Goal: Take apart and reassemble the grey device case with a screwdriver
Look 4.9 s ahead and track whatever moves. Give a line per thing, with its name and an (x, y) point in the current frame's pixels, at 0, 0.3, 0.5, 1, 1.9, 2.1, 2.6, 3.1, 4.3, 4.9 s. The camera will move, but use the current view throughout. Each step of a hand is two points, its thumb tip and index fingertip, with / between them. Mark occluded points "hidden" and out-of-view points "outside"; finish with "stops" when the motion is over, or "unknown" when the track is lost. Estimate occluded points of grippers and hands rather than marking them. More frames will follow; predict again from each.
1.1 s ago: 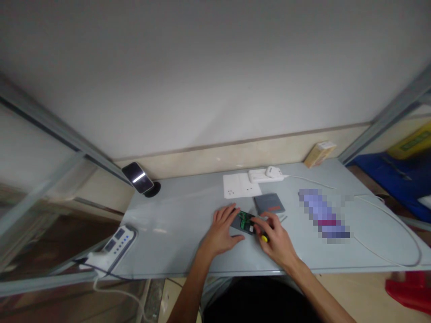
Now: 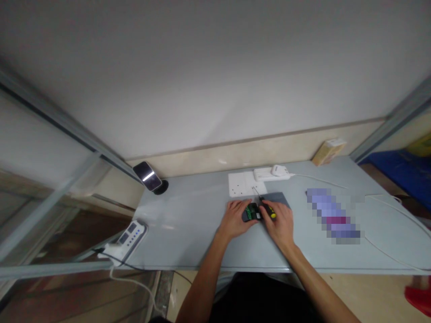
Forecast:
left hand: (257, 222)/(252, 201) (257, 222)/(252, 202) (257, 221)/(252, 201) (241, 206)/(241, 195) (241, 205)/(243, 205) (240, 205)/(243, 204) (241, 205)/(244, 204) (243, 208)/(246, 208) (255, 220)/(255, 204) (255, 220)/(254, 206)
right hand: (261, 208)/(262, 202) (263, 207)/(263, 201) (263, 206)/(263, 201) (270, 210)/(268, 209) (272, 209)/(269, 210) (274, 208)/(270, 210) (275, 207)/(270, 209) (277, 206)/(276, 206) (269, 203)/(273, 201) (268, 201)/(272, 200)

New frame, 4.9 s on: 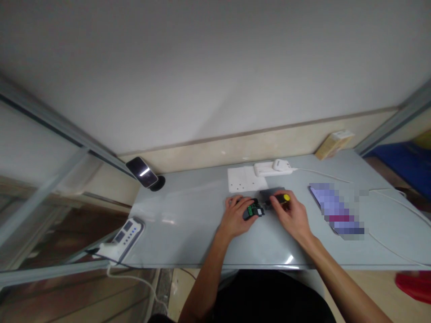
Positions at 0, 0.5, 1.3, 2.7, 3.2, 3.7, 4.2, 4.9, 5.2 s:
black and yellow screwdriver: (274, 202) (279, 206) (276, 206) (279, 207) (277, 203) (275, 203) (273, 202) (265, 194) (264, 194)
left hand: (256, 216)/(255, 202) (252, 211)/(252, 209) (251, 211)/(251, 211) (253, 212)/(254, 209) (257, 216)/(254, 200) (256, 216)/(255, 200) stops
right hand: (271, 198)/(274, 196) (277, 201)/(279, 200) (274, 202)/(276, 201) (276, 202)/(278, 202) (273, 199)/(276, 197) (273, 198)/(275, 197) (270, 198)/(272, 197) (263, 196)/(260, 194) (261, 195)/(260, 193)

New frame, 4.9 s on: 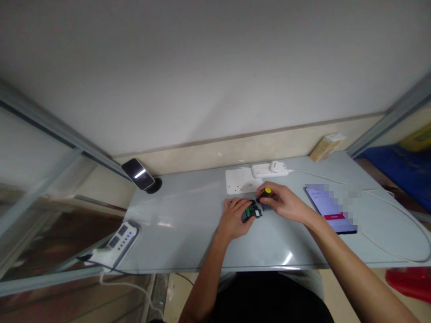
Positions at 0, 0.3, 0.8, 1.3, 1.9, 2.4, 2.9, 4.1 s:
right hand: (261, 198)/(258, 196) (259, 197)/(258, 195) (259, 194)/(261, 194) (261, 194)/(264, 194) (259, 194)/(262, 194) (275, 184)/(262, 186) (275, 183)/(266, 191) (271, 184)/(264, 189)

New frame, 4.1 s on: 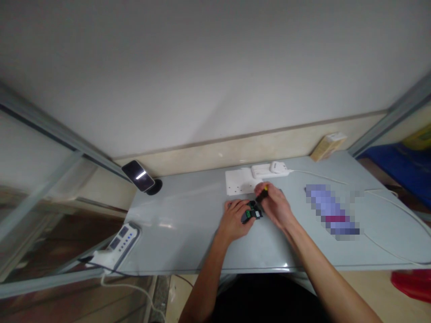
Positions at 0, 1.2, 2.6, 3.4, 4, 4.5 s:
right hand: (271, 185)/(263, 190) (268, 187)/(267, 190) (277, 189)/(269, 197) (261, 193)/(260, 200) (265, 189)/(266, 190) (266, 189)/(265, 191)

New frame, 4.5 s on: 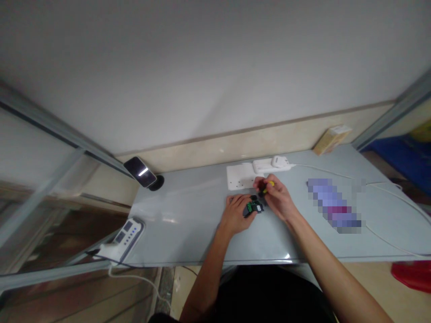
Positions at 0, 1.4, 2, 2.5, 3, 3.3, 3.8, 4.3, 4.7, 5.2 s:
black and yellow screwdriver: (264, 189) (261, 194) (265, 191) (271, 195) (270, 193) (264, 194) (259, 194) (261, 188) stops
right hand: (268, 183)/(267, 185) (257, 187)/(257, 190) (261, 181)/(261, 182) (273, 182)/(270, 184) (275, 179)/(272, 187) (265, 185)/(269, 186) (262, 184)/(261, 184) (258, 178)/(261, 180) (269, 174)/(264, 179) (267, 180)/(261, 182)

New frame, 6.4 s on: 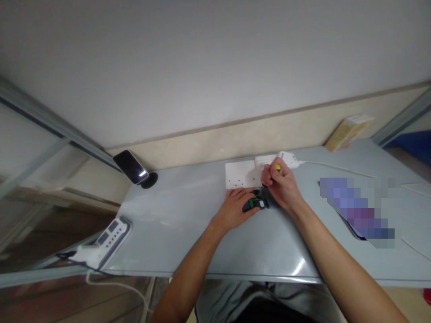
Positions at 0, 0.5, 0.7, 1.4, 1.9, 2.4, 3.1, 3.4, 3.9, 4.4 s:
black and yellow screwdriver: (271, 177) (269, 178) (266, 180) (270, 179) (261, 181) (267, 181) (265, 183) (261, 183) (260, 182) (266, 184)
right hand: (272, 165)/(272, 169) (275, 167)/(270, 171) (274, 166)/(268, 172) (277, 166)/(272, 174) (262, 176)/(257, 175) (274, 167)/(260, 172) (267, 174)/(267, 173) (268, 170)/(258, 173) (263, 172)/(261, 172) (264, 174)/(267, 177)

